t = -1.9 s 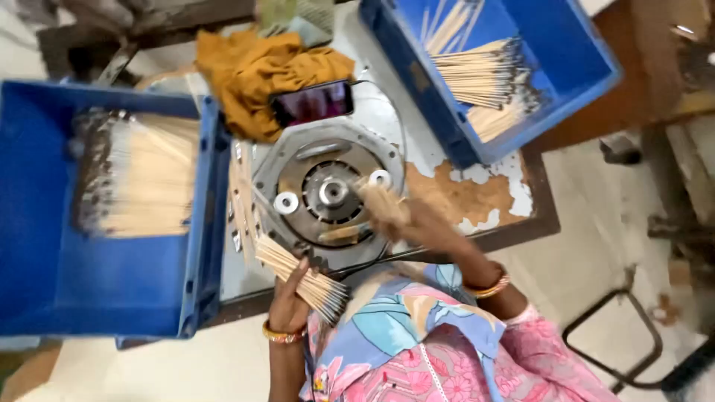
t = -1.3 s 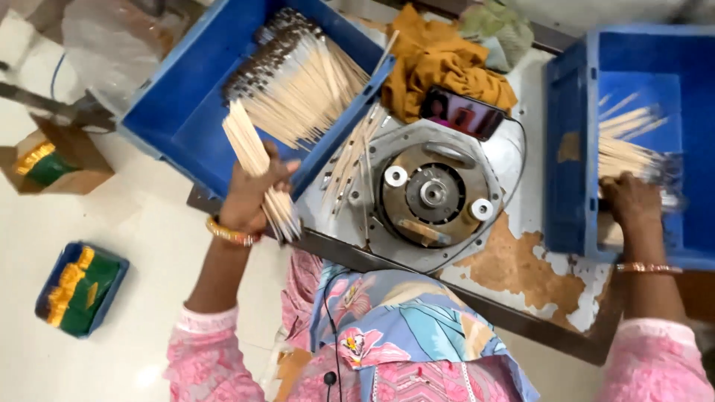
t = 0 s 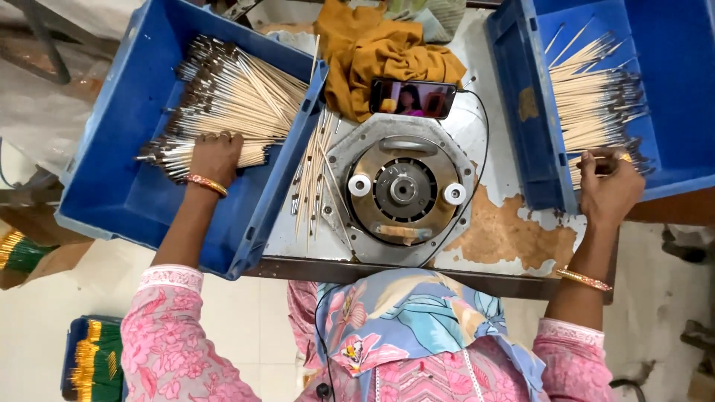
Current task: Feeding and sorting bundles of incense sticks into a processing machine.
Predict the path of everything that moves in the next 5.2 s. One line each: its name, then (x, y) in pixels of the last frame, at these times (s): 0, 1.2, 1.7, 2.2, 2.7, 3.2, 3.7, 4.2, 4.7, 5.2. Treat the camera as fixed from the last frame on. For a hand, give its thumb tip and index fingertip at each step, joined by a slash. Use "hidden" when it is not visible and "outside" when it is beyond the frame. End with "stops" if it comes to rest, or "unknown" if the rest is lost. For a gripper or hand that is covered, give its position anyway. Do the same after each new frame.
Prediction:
large bundle of dark-tipped wooden sticks: (212, 156) (237, 185) (256, 216) (364, 269) (359, 264) (341, 274) (345, 262) (339, 271) (347, 260) (339, 267)
small bunch of wooden sticks: hidden hidden hidden hidden (377, 230) (415, 195) (370, 225) (407, 183) (408, 217) (403, 184)
left hand: (233, 155)/(235, 143) (254, 185)/(243, 173) (269, 203)/(246, 180) (368, 246)/(363, 220) (372, 257)/(366, 234) (339, 248)/(339, 237) (363, 253)/(350, 226) (342, 251)/(339, 239) (364, 244)/(349, 215) (345, 250)/(338, 237)
right hand: (588, 156)/(591, 158) (589, 150)/(591, 155) (490, 144)/(498, 128) (337, 231)/(342, 222) (376, 244)/(385, 226) (418, 194)/(419, 190) (382, 234)/(377, 219) (421, 191)/(420, 188) (418, 230)/(413, 217) (407, 197)/(401, 189)

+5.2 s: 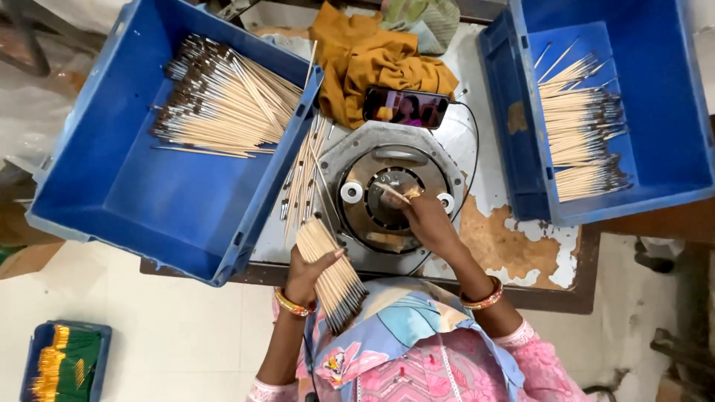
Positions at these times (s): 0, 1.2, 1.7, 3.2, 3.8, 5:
small bunch of wooden sticks: (394, 193) (415, 211) (392, 193) (388, 188) (386, 214) (391, 196)
left hand: (336, 256)/(329, 244) (357, 259)/(354, 234) (342, 258)/(335, 242) (330, 251)/(328, 242) (355, 256)/(349, 246) (323, 248)/(323, 239)
right hand: (398, 205)/(393, 198) (422, 227)/(417, 212) (402, 202)/(398, 190) (409, 199)/(407, 186) (407, 228)/(405, 215) (415, 208)/(412, 196)

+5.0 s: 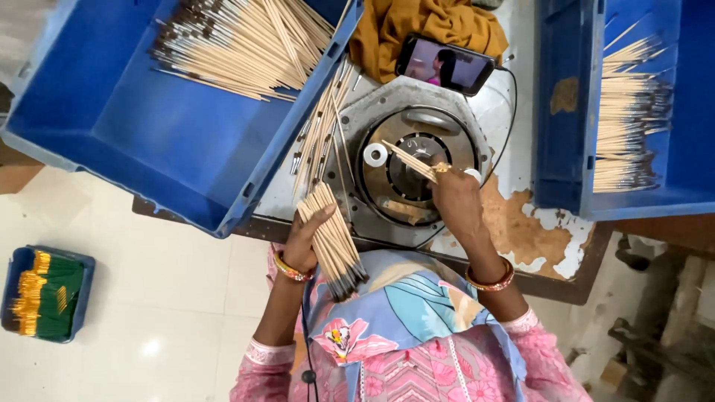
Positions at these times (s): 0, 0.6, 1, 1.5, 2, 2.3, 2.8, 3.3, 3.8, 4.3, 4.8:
large bundle of dark-tipped wooden sticks: (332, 240) (352, 233) (331, 241) (350, 236) (343, 240) (349, 239) (342, 238) (344, 242) (358, 230) (341, 241) (349, 237)
small bunch of wooden sticks: (411, 162) (389, 218) (411, 163) (443, 188) (415, 178) (431, 187) (415, 169) (415, 156) (373, 207) (409, 160) (461, 172)
left hand: (330, 210)/(331, 200) (374, 236)/(373, 210) (336, 221)/(333, 211) (370, 227)/(367, 204) (355, 226)/(349, 209) (367, 229)/(363, 204) (354, 225)/(349, 210) (355, 219)/(352, 206) (374, 227)/(370, 201) (351, 225)/(346, 210) (370, 229)/(361, 208)
right hand: (435, 179)/(434, 165) (414, 228)/(410, 211) (433, 179)/(432, 159) (435, 202)/(432, 188) (425, 192)/(423, 175) (430, 205)/(431, 195) (427, 186)/(422, 164) (444, 177)/(442, 158) (397, 221)/(399, 203) (436, 173)/(433, 157) (441, 193)/(442, 176)

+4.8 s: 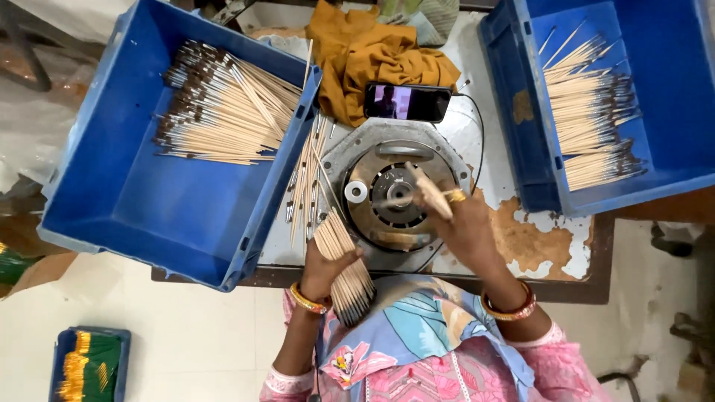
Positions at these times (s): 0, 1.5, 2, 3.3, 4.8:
large bundle of dark-tipped wooden sticks: (343, 268) (346, 266) (336, 283) (335, 275) (338, 277)
small bunch of wooden sticks: (431, 193) (361, 249) (389, 198) (399, 189) (392, 215)
left hand: (362, 258)/(351, 240) (361, 264)/(363, 240) (346, 264)/(343, 255) (342, 261)/(338, 249) (353, 262)/(345, 247)
right hand: (416, 215)/(415, 200) (389, 251)/(385, 238) (413, 204)/(408, 190) (416, 201)/(414, 184) (391, 225)/(391, 213)

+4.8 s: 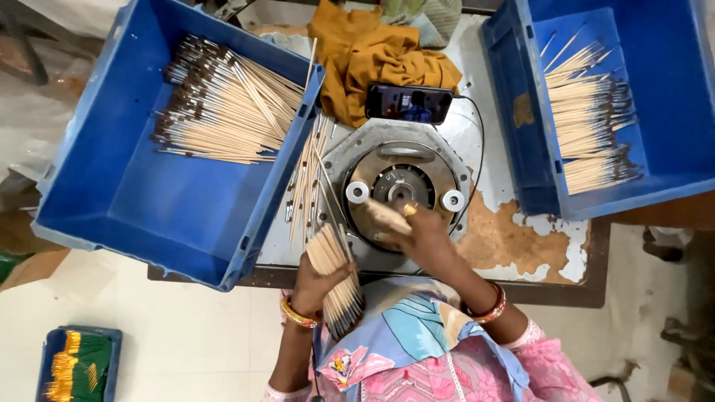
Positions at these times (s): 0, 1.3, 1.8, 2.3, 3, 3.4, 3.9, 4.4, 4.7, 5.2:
large bundle of dark-tipped wooden sticks: (335, 280) (334, 277) (353, 257) (332, 278) (336, 278) (344, 262) (343, 269) (334, 268) (332, 275) (346, 265)
small bunch of wooden sticks: (389, 218) (386, 197) (377, 246) (387, 198) (389, 201) (360, 244) (397, 191) (392, 207) (395, 199) (424, 202)
left hand: (350, 265)/(342, 250) (338, 248)/(335, 236) (370, 263)/(369, 238) (338, 258)/(336, 248) (339, 256)/(336, 241) (361, 257)/(356, 237) (354, 255)/(349, 241) (351, 259)/(348, 248) (344, 257)/(341, 241) (361, 267)/(357, 235)
right hand: (388, 228)/(388, 216) (412, 206)/(409, 190) (400, 254)/(396, 238) (408, 207)/(405, 189) (416, 209)/(410, 189) (383, 247)/(382, 233) (427, 203)/(420, 184) (402, 226)/(400, 205) (409, 211)/(411, 195) (382, 225)/(388, 211)

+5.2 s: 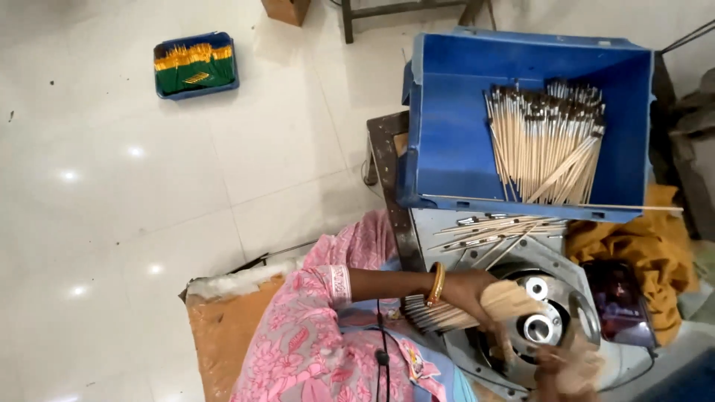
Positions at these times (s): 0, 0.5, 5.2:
small bunch of wooden sticks: (581, 360) (578, 331) (622, 344)
left hand: (488, 326)/(508, 304) (486, 317)/(488, 304) unknown
right hand: (524, 321)/(539, 321) (572, 347)/(584, 350) (592, 370)/(614, 366)

